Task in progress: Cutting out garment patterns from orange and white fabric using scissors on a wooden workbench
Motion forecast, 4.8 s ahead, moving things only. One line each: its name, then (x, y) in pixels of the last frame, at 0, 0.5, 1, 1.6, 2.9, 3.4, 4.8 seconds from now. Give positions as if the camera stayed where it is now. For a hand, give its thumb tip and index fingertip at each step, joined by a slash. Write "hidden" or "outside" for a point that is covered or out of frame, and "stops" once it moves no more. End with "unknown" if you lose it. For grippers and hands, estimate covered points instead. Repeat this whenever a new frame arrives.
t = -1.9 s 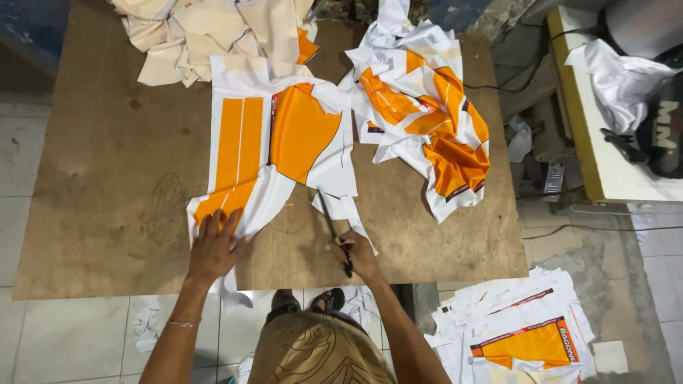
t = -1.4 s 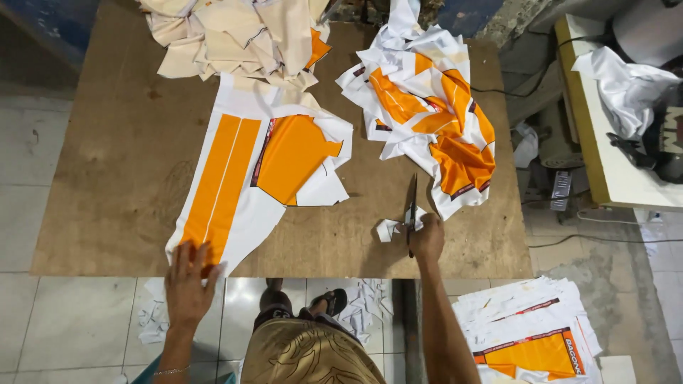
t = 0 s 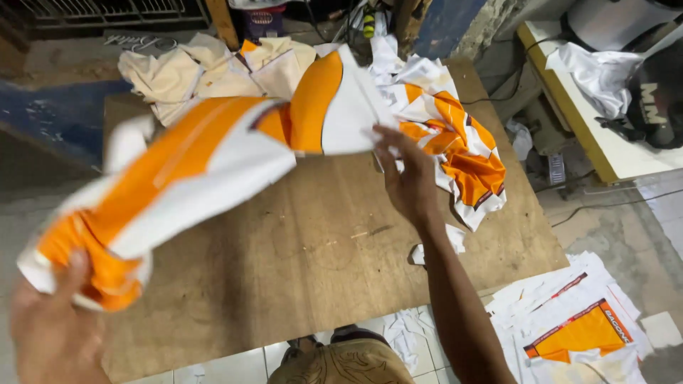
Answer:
white fabric piece with two orange stripes: (219, 155) (284, 234) (292, 252) (296, 218) (293, 166) (295, 167) (270, 221)
left hand: (77, 253)/(71, 225) (224, 352)/(223, 339) (187, 340)/(184, 317) (212, 134)/(223, 143) (230, 31)/(255, 54) (247, 144)/(236, 136) (317, 262)/(308, 246)
right hand: (380, 146)/(377, 130) (373, 254)/(368, 243) (375, 294)/(373, 291) (365, 197)/(367, 192) (376, 150)/(375, 149) (384, 183)/(386, 182) (429, 263)/(439, 250)

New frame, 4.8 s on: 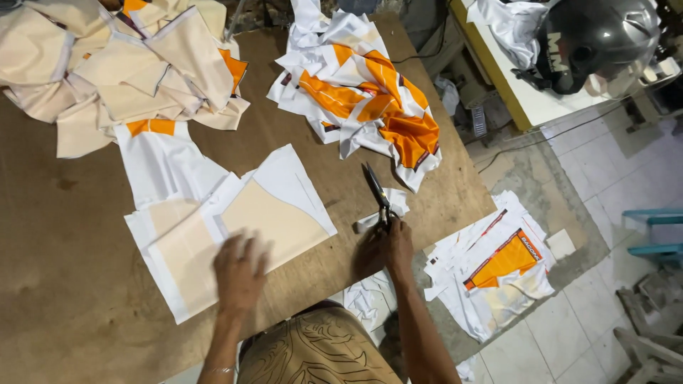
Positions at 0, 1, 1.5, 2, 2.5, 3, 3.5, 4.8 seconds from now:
black-handled tailor scissors: (381, 203) (370, 306) (273, 318) (264, 310) (250, 297) (248, 283) (235, 258) (360, 272)
left hand: (271, 253)/(258, 238) (250, 247)/(247, 236) (212, 271)/(209, 265) (215, 273)/(207, 266) (216, 278)/(205, 266) (222, 278)/(196, 257) (227, 279)/(198, 256) (306, 235)/(281, 213)
right hand: (383, 231)/(391, 218) (370, 337)/(377, 315) (276, 338)/(285, 342) (255, 336)/(271, 331) (235, 323)/(247, 326) (231, 295)/(246, 300) (212, 268)/(234, 274) (364, 284)/(365, 282)

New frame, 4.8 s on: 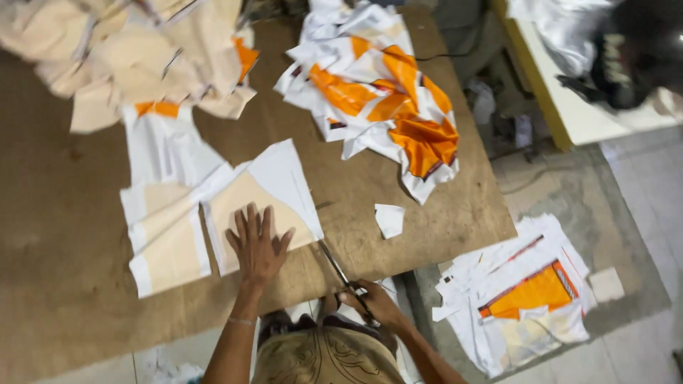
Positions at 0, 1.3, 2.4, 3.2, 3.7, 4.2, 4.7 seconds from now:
black-handled tailor scissors: (347, 281) (327, 257) (315, 224) (292, 214) (270, 206) (296, 170) (263, 149)
left hand: (291, 234)/(269, 208) (297, 237)/(266, 207) (298, 236)/(266, 205) (299, 236)/(255, 208) (297, 242)/(251, 210) (293, 229)/(266, 210) (296, 227)/(269, 211)
right hand: (341, 296)/(347, 292) (319, 279)/(335, 273) (326, 247)/(326, 235) (288, 233)/(305, 226) (260, 226)/(272, 217) (309, 191)/(311, 175) (280, 156)/(276, 148)

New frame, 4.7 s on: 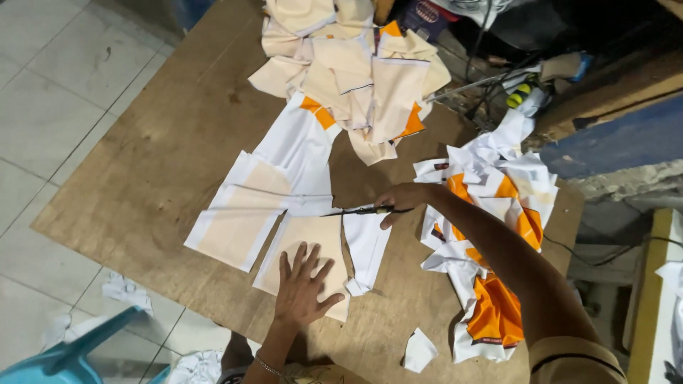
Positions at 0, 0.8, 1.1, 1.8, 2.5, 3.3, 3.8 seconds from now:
black-handled tailor scissors: (371, 210) (343, 217) (338, 227) (402, 270) (297, 315) (323, 300) (374, 343)
white fabric piece with two orange stripes: (267, 181) (267, 181) (267, 181) (267, 181) (259, 197) (236, 186) (358, 238)
folded cream-backed sleeve panel: (309, 256) (309, 256) (309, 256) (337, 234) (384, 65) stops
large curved white fabric offcut: (365, 247) (365, 247) (365, 247) (365, 247) (365, 247) (319, 249) (152, 205)
left hand: (344, 296)/(332, 259) (346, 291)/(333, 262) (348, 291)/(335, 262) (320, 228)/(324, 214) (249, 256)/(246, 228) (203, 199)/(212, 182) (360, 245)/(358, 240)
right hand: (382, 230)/(379, 215) (355, 239)/(363, 226) (343, 249)/(351, 235) (392, 282)/(397, 273) (299, 322)/(292, 334) (322, 320)/(322, 298) (356, 357)/(367, 359)

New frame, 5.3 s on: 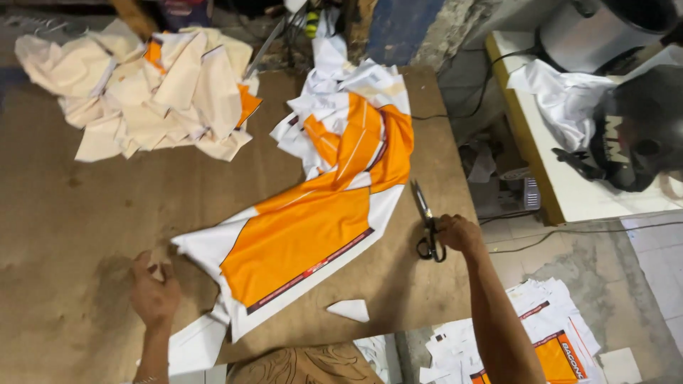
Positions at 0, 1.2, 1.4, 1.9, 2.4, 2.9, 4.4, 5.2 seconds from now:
long orange and white printed fabric: (304, 229) (277, 259) (283, 258) (278, 216) (254, 215) (246, 226) (270, 246) (260, 235)
right hand: (436, 238)/(440, 224) (298, 356)/(290, 345) (336, 259)/(347, 257) (311, 164)/(324, 155) (320, 233)/(336, 222) (296, 279)/(307, 279) (327, 257)/(334, 259) (320, 227)/(332, 228)

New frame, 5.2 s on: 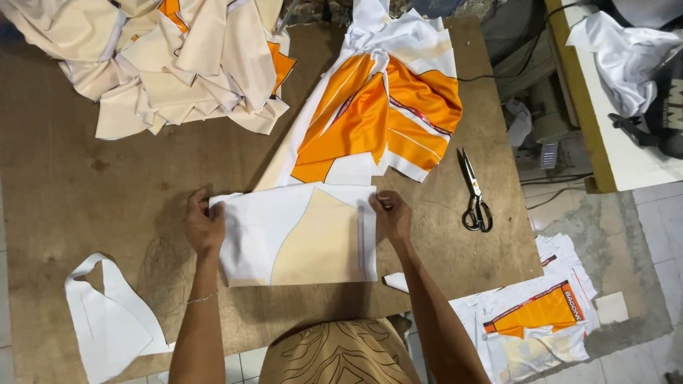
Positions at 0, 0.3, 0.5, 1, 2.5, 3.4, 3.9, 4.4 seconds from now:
black-handled tailor scissors: (474, 197) (474, 197) (474, 197) (474, 197) (474, 197) (473, 185) (443, 257) (367, 334)
long orange and white printed fabric: (304, 208) (304, 207) (304, 211) (304, 212) (314, 207) (296, 220) stops
left hand: (220, 204)/(204, 193) (226, 264)/(206, 265) (221, 272)/(216, 275) (226, 278)/(222, 280) (292, 192)/(291, 183) (325, 296)/(320, 280) (341, 285)/(334, 270) (330, 277)/(337, 269)
right hand: (370, 199)/(379, 199) (367, 265)/(377, 271) (367, 274)/(370, 275) (368, 277)/(374, 278) (382, 185)/(387, 183) (470, 205)/(478, 202) (438, 271)/(436, 266) (364, 353)/(366, 351)

